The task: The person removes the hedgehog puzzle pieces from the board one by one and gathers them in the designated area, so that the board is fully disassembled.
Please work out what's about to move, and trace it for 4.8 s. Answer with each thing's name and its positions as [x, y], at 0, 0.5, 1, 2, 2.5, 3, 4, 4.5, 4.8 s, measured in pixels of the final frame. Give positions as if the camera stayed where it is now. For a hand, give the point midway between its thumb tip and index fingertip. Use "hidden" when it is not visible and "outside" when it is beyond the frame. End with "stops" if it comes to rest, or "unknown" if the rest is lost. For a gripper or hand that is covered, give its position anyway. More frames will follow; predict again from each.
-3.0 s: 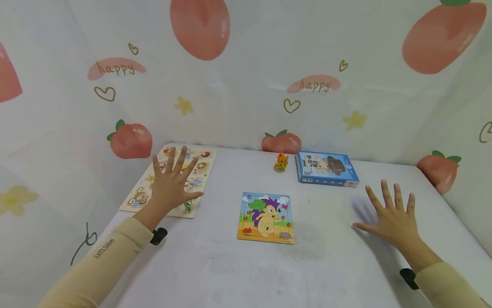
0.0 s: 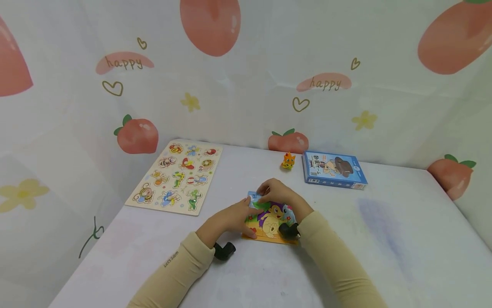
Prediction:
blue sky and green leaf corner puzzle piece: [257, 199] [256, 200] [257, 199] [276, 193] [301, 194] [313, 202] [312, 206] stops
right hand: [255, 199] [251, 201] [256, 198] [276, 189] [301, 189] [313, 197] [313, 203] [311, 201] [304, 196]

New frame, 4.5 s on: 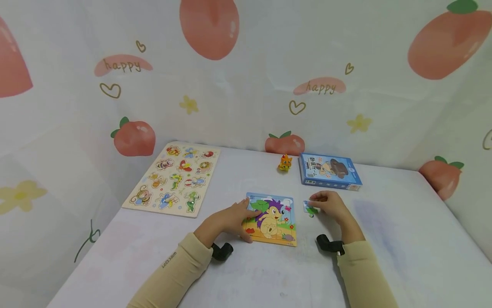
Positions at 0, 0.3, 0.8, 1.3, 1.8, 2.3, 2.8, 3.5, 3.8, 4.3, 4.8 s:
green leaf and purple spikes puzzle piece: [270, 204] [270, 204] [270, 204] [270, 204] [267, 203] [268, 203] [268, 203] [291, 199] [306, 201] [323, 204] [333, 206]
right hand: [308, 202] [301, 197] [275, 195] [263, 200] [262, 201] [269, 200] [273, 201] [296, 196] [309, 196] [328, 199] [339, 203]

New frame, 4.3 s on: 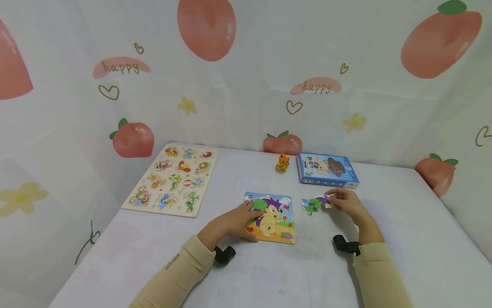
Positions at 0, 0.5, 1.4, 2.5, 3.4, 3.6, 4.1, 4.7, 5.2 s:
green leaf and purple spikes puzzle piece: [321, 202] [331, 204] [331, 208] [330, 208] [334, 210] stops
right hand: [326, 197] [337, 200] [336, 207] [335, 208] [307, 195] [297, 195] [279, 201] stops

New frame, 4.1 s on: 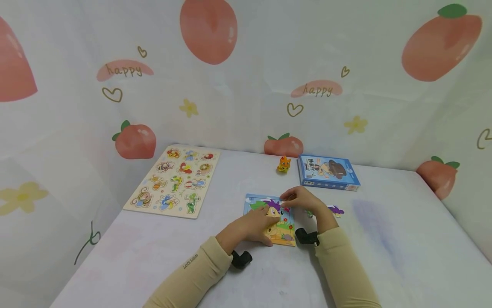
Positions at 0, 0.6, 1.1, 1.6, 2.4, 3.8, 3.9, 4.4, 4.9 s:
sky and pink butterfly corner puzzle piece: [284, 207] [285, 206] [285, 206] [285, 205] [292, 202] [343, 203] [346, 204] [354, 208] [358, 210]
right hand: [279, 203] [276, 205] [279, 203] [283, 203] [294, 200] [345, 199] [348, 198] [356, 203] [362, 207]

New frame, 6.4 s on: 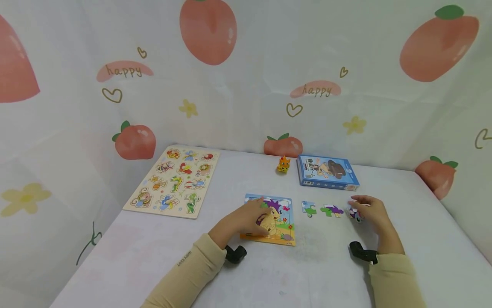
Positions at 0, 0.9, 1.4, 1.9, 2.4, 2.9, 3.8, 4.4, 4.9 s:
red flower and purple spikes puzzle piece: hidden [251, 217] [251, 217] [251, 217] [251, 215] [252, 215] [254, 216] [265, 212] [282, 214]
left hand: [269, 224] [252, 215] unknown
right hand: [351, 200] [293, 195] [265, 199] [252, 212] [252, 216] [252, 218] [254, 212] [265, 206] [285, 206]

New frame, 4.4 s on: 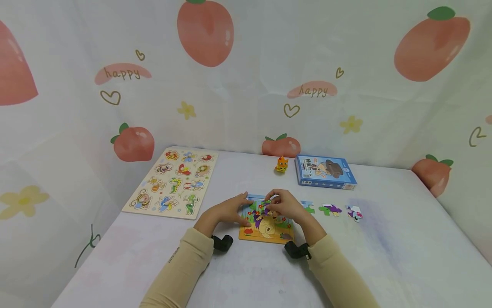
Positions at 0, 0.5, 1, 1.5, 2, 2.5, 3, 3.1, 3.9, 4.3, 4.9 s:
red flower and purple spikes puzzle piece: [264, 211] [281, 213] [296, 220] [309, 226] [313, 229] [313, 229] [312, 229] [312, 229] [312, 230] [312, 230] hidden
right hand: [263, 206] [284, 206] [298, 214] [309, 223] [312, 226] [314, 232] [313, 233] [313, 233] [307, 224] [283, 213] [264, 210]

